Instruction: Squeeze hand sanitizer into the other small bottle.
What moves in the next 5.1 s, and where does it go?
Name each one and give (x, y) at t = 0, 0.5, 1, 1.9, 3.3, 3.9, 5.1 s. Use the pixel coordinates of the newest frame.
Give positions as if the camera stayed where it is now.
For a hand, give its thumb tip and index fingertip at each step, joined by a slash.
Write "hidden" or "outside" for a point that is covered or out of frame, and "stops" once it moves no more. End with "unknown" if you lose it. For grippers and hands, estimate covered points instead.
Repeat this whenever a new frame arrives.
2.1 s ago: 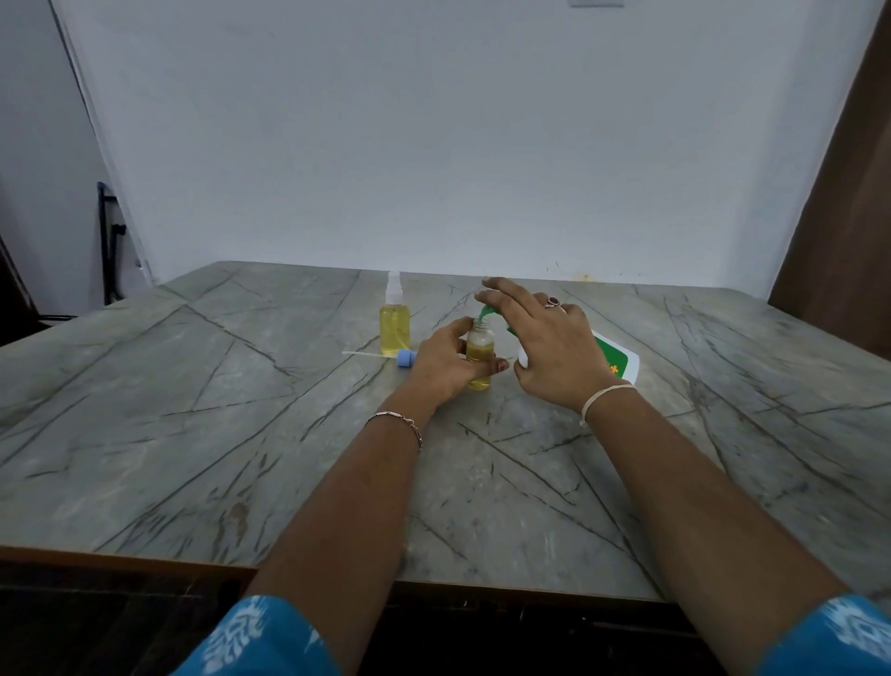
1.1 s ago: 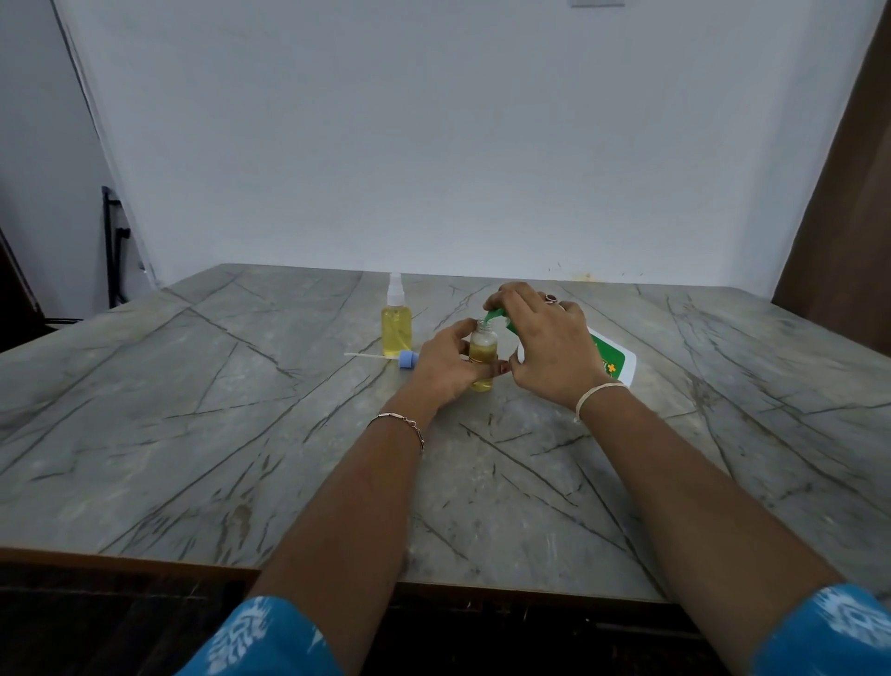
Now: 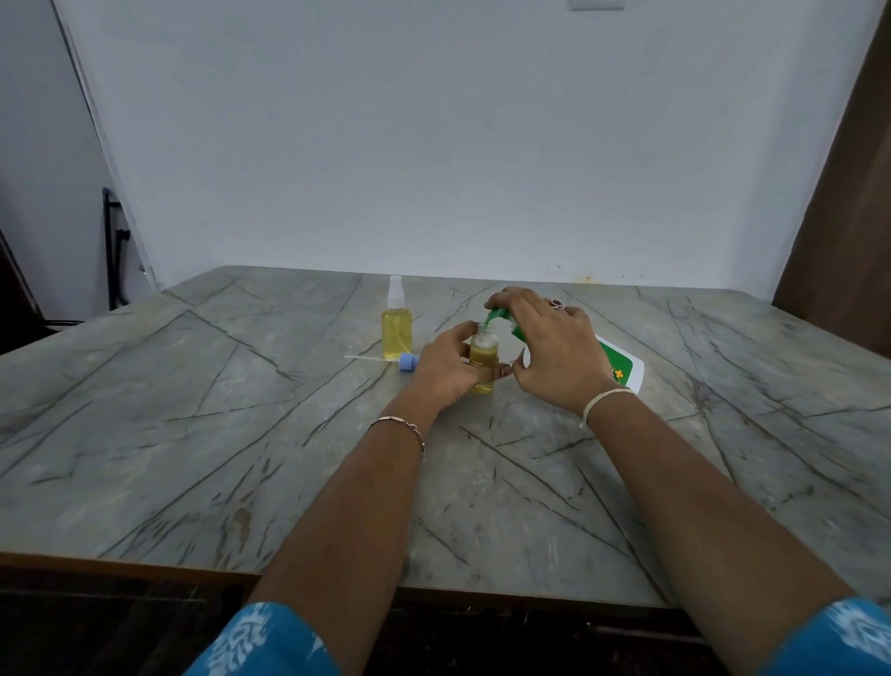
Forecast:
white sanitizer bottle with green pump: (582, 354) (582, 354) (578, 351) (581, 351) (580, 350) (579, 348) (604, 344)
right hand: (517, 363)/(494, 305) (516, 364)/(495, 302) (515, 359)/(498, 307) (516, 365)/(493, 305) (514, 362)/(494, 309) (516, 354)/(496, 295) (594, 307)/(622, 268)

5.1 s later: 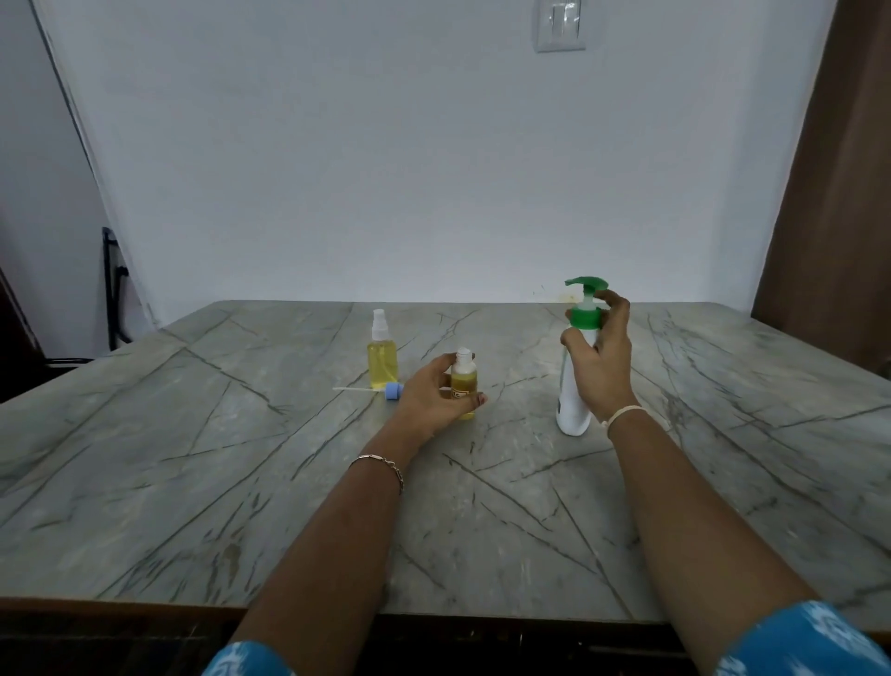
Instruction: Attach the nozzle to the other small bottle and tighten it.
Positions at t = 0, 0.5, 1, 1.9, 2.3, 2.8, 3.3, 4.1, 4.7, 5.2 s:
small clear bottle of yellow liquid: (464, 386) (466, 387) (432, 402) (362, 395) (365, 394) (372, 395) (412, 392) (447, 383) stops
blue spray nozzle with dip tube: (393, 392) (393, 392) (394, 392) (397, 392) (397, 393) (419, 355) (475, 311) (517, 281) (481, 285) (450, 327)
left hand: (486, 398)/(463, 358) (486, 401)/(464, 361) (453, 416)/(428, 371) (381, 410)/(361, 382) (384, 407)/(364, 375) (389, 411)/(368, 377) (437, 411)/(409, 378) (465, 396)/(443, 365) stops
right hand: (565, 333)/(590, 294) (558, 334)/(586, 303) (539, 344)/(587, 284) (396, 401)/(403, 373) (386, 398)/(394, 380) (407, 359)/(412, 352) (461, 315)/(462, 309) (505, 286)/(522, 277) (470, 293)/(485, 277) (451, 334)/(451, 317)

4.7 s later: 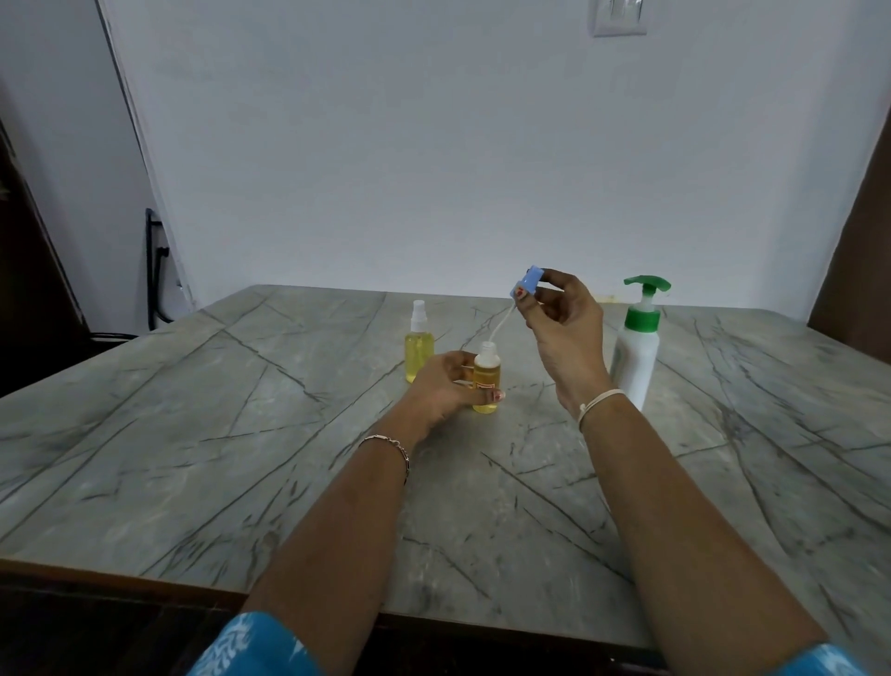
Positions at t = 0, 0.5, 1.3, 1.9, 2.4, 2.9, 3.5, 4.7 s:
blue spray nozzle with dip tube: (530, 280) (493, 322) (489, 337) stops
left hand: (502, 394)/(478, 361) (506, 390)/(483, 359) (507, 385)/(489, 360) (507, 388)/(495, 365) stops
right hand: (517, 288)/(534, 272) (493, 330)/(494, 312) (490, 346)/(489, 327) (491, 350)/(490, 330) (494, 342)/(484, 327) (490, 343)/(480, 327) (487, 349)/(487, 318) (476, 348)/(494, 332)

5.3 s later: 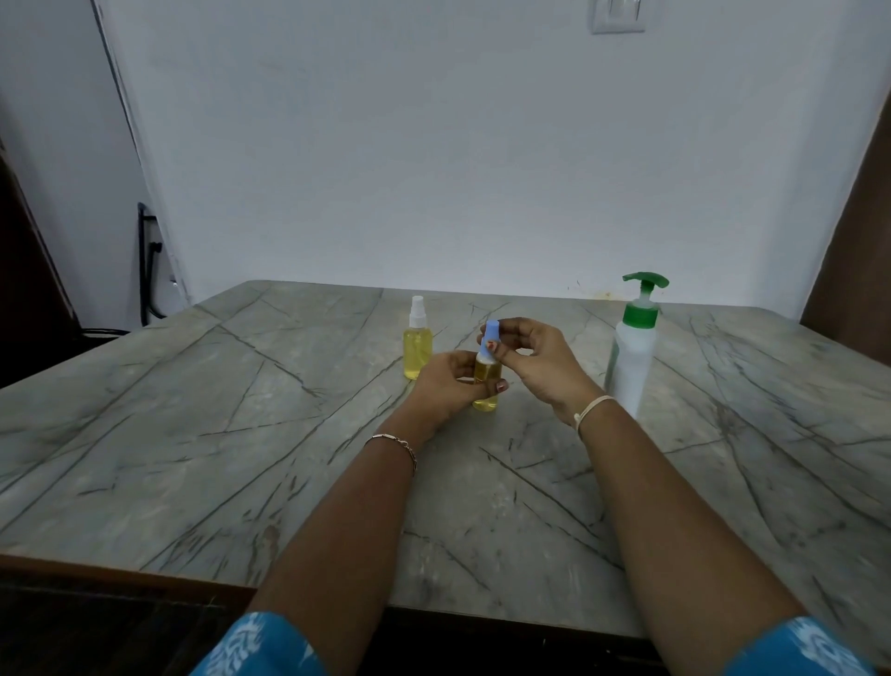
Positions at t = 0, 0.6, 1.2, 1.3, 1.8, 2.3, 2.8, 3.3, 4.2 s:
white sanitizer bottle with green pump: (631, 360) (631, 360) (631, 360) (631, 360) (631, 360) (631, 360) (631, 360) (631, 360) (574, 339)
small clear bottle of yellow liquid: (486, 381) (485, 380) (484, 377) (485, 376) (481, 365) (476, 358) (476, 351) stops
blue spray nozzle with dip tube: (490, 334) (489, 335) (489, 333) (489, 332) (484, 324) (481, 316) stops
left hand: (505, 386)/(493, 368) (506, 385)/(494, 370) (500, 381)/(486, 362) (501, 380)/(487, 363) (483, 377)/(464, 356) (478, 363)/(461, 348) (476, 368)/(455, 349) (518, 417)/(507, 397) (509, 402)/(509, 395)
right hand: (491, 343)/(489, 325) (484, 345)/(489, 326) (482, 340)/(491, 322) (482, 343)/(491, 322) (479, 331)/(486, 313) (477, 324)/(483, 310) (488, 346)/(503, 321) (566, 362)/(579, 356) (562, 376)/(563, 347)

